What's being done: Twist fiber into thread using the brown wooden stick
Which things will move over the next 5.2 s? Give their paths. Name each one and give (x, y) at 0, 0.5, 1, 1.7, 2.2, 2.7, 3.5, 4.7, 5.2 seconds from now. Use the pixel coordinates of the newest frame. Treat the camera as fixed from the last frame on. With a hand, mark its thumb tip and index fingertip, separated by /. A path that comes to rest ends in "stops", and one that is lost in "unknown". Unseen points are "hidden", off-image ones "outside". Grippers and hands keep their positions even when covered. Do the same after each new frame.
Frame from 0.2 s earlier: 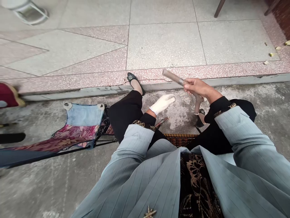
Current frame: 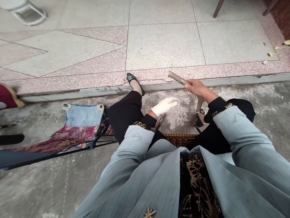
brown wooden stick: (179, 79) (181, 115) (178, 80) (172, 99) (180, 83) (170, 87) (176, 110) (173, 87) (179, 81)
thin reddish-brown spindle with thread: (159, 124) (161, 121) (159, 123) (162, 120) (162, 121) (162, 121) (161, 121) (166, 114) (178, 110)
left hand: (180, 103)/(178, 107) (178, 105)/(177, 106) (180, 101)/(178, 105) (175, 97)/(173, 101) (179, 103)/(177, 107) unknown
right hand: (183, 86)/(183, 86) (188, 113)/(186, 113) (186, 87)/(186, 87) (184, 103)/(180, 101) (186, 89)/(187, 87) (183, 97)/(178, 95) (186, 108)/(182, 107) (185, 94)/(180, 92) (186, 88)/(186, 87)

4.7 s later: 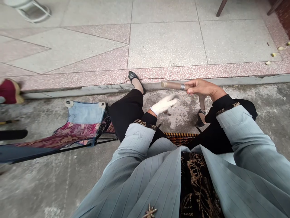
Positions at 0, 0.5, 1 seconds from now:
brown wooden stick: (174, 86) (180, 81) (182, 112)
thin reddish-brown spindle with thread: (166, 113) (179, 110) hidden
left hand: (179, 100)/(179, 101) (183, 103)/(181, 110) (177, 97)/(174, 103)
right hand: (186, 94)/(181, 91) (188, 87)/(187, 87) (192, 110)/(188, 109)

